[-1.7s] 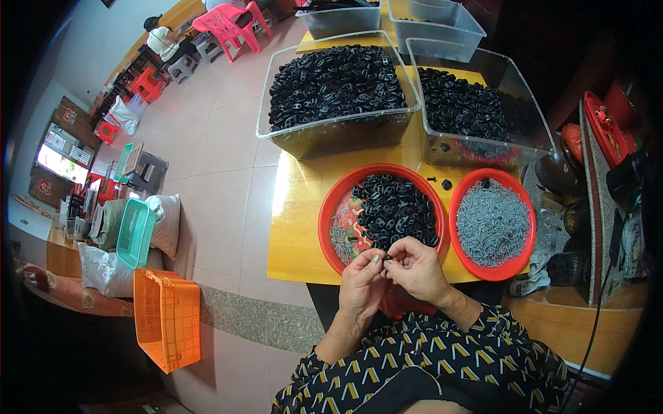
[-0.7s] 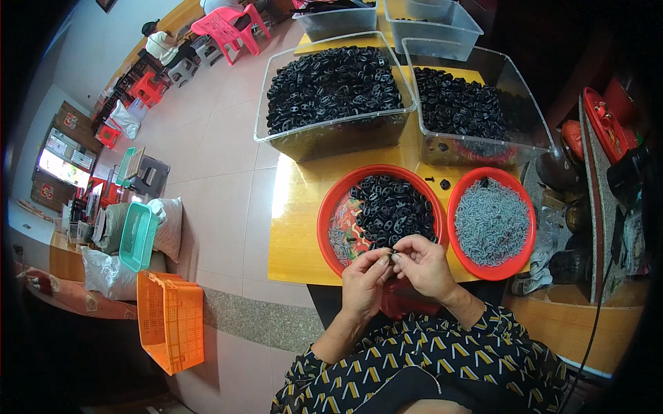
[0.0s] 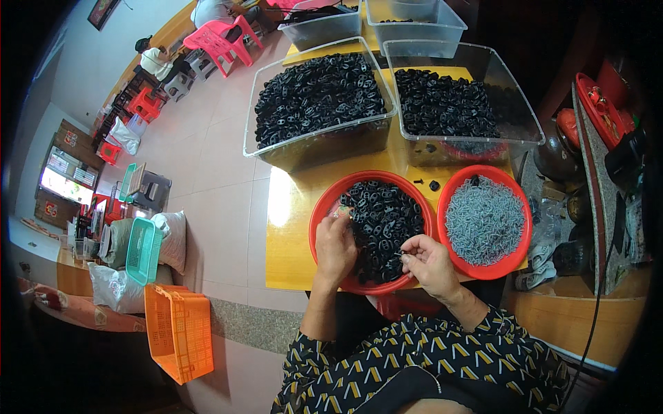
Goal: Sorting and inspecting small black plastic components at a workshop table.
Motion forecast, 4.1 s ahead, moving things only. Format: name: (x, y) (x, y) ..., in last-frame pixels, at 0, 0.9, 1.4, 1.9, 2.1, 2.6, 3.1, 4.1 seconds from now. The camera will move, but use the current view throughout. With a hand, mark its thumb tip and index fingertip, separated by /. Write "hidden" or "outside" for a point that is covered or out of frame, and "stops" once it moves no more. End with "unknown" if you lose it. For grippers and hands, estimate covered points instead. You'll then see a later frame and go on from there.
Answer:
small black plastic lever piece: (403, 253) (399, 254) (388, 256) (386, 263) (386, 263) (381, 258) (376, 255) (384, 264)
black oval plastic buckle: hidden (351, 218) (364, 255) (372, 267) (376, 267) (378, 263) (372, 257) (376, 267)
left hand: (353, 231)/(351, 221) (350, 225)/(349, 215) (358, 258)/(366, 247) (371, 275)/(370, 257) (373, 274)/(374, 258) (373, 261)/(378, 254) (370, 259)/(368, 252) (376, 274)/(374, 258)
right hand: (403, 257)/(403, 250) (400, 257)/(398, 250) (390, 257)/(388, 250) (390, 264)/(389, 257) (390, 266)/(389, 259) (385, 259)/(384, 253) (383, 255)/(382, 250) (389, 264)/(387, 259)

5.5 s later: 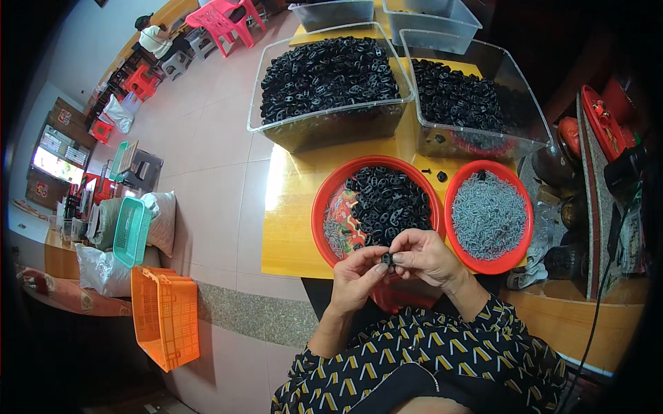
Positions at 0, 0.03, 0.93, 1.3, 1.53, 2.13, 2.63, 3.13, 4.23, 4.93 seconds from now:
black oval plastic buckle: (387, 259) (390, 260) (405, 275) (398, 267) (395, 258) hidden hidden hidden hidden hidden
left hand: (385, 265)/(385, 248) (386, 266)/(387, 249) (400, 285)/(404, 266) (395, 278)/(398, 257) (394, 271)/(393, 248) (346, 263)/(335, 249) (342, 256)/(325, 240) (346, 259)/(324, 242) (352, 235)/(351, 229) (343, 229)/(340, 215)
right hand: (397, 257)/(395, 250) (398, 257)/(397, 251) (417, 270)/(411, 268) (410, 260)/(404, 261) (416, 245)/(404, 250) (448, 206)/(446, 209) (443, 215)/(440, 210) (385, 237)/(385, 234) (479, 223)/(480, 215) (457, 230)/(459, 225)

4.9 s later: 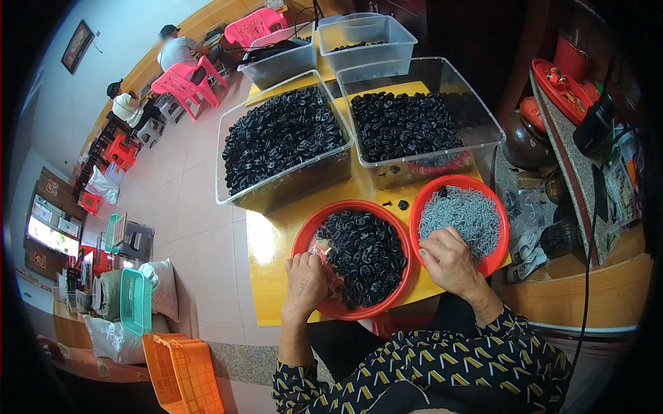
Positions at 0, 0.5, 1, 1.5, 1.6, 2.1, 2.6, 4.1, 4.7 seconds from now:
left hand: (323, 274)/(317, 263) (388, 205)/(390, 200) (361, 235)/(360, 222) (318, 307)/(312, 300) (317, 306)/(312, 299) (321, 306)/(316, 301) (321, 302)/(317, 297) (319, 273)/(320, 272) (342, 291)/(344, 289)
right hand: (426, 252)/(426, 248) (450, 238)/(450, 232) (433, 245)/(432, 239) (380, 272)/(376, 271) (378, 274)/(375, 272) (363, 277)/(358, 275) (345, 292)/(343, 286) (370, 284)/(369, 282) (361, 289)/(361, 287)

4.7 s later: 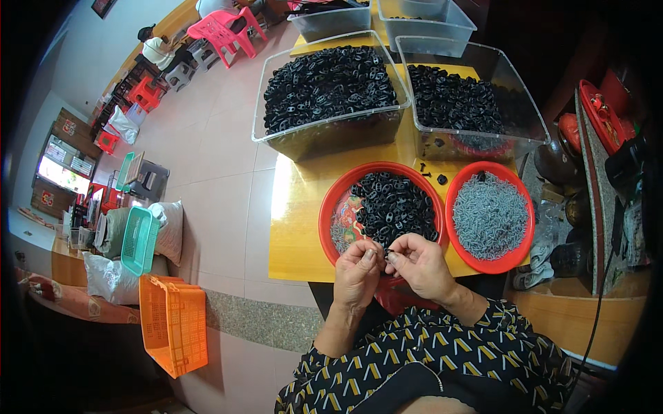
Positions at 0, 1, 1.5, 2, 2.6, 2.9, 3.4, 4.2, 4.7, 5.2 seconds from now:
small black plastic lever piece: (388, 254) (393, 254) (413, 246) (415, 251) (412, 255) (408, 249) (397, 249) stops
black oval plastic buckle: hidden hidden hidden (372, 225) (376, 233) (385, 249) (386, 252) (382, 253) (382, 248) (377, 250)
left hand: (371, 253)/(373, 251) (387, 256)/(388, 255) (351, 223)/(350, 213) (371, 233)/(371, 219) (377, 237)/(373, 231) (385, 255)/(382, 247) (384, 257)/(383, 240) (381, 257)/(384, 247) (384, 255)/(377, 240) (378, 256)/(377, 242)
right hand: (391, 255)/(390, 253) (394, 257)/(395, 254) (414, 250)/(413, 248) (416, 254)/(415, 253) (413, 257)/(413, 257) (412, 249)/(410, 245) (403, 246)/(399, 243) (399, 248)/(396, 245) stops

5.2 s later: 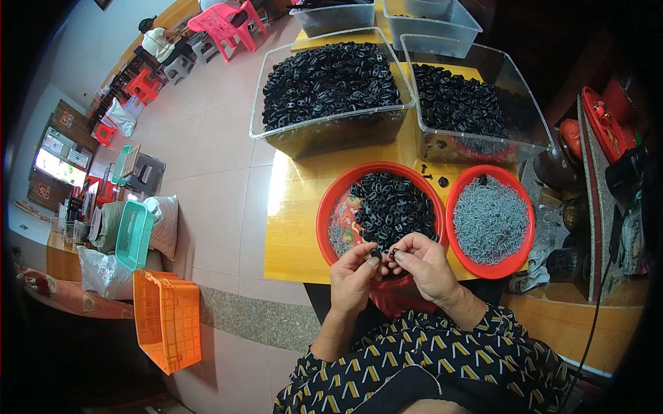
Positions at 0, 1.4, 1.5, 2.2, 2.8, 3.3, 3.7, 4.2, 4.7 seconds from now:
black oval plastic buckle: (375, 253) (389, 257) (390, 257) (386, 260) (391, 263) (391, 265) (393, 266) (400, 272) (400, 270)
left hand: (376, 259)/(375, 244) (380, 261)/(382, 252) (382, 264)/(380, 252) (381, 268)/(384, 247) (389, 271)/(389, 252) (391, 273)/(390, 253) (388, 274)/(390, 254) (397, 280)/(400, 260) (398, 278)/(400, 256)
right hand: (398, 253)/(395, 252) (405, 250)/(403, 250) (405, 249)/(404, 248) (400, 260)/(402, 259) (401, 263)/(403, 261) (399, 263)/(400, 261) (403, 264)/(400, 262) (410, 269)/(403, 266) (409, 266)/(403, 264)

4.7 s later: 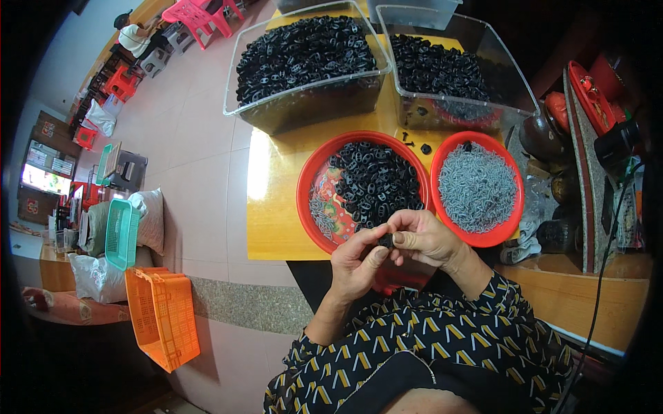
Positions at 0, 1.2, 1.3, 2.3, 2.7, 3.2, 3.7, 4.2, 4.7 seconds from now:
left hand: (385, 249)/(385, 226) (325, 244)/(308, 226) (325, 245)/(308, 227) (324, 223)/(320, 213) (326, 218)/(323, 210) (335, 221)/(335, 216) (344, 225)/(336, 216) (337, 224)/(334, 218) (351, 230)/(353, 223)
right hand: (396, 236)/(389, 234) (459, 198)/(459, 195) (456, 198)/(457, 195) (371, 206)/(369, 206) (355, 203)/(353, 199) (390, 225)/(380, 218) (392, 243)/(387, 232) (381, 249)/(376, 240) (380, 231)/(375, 228)

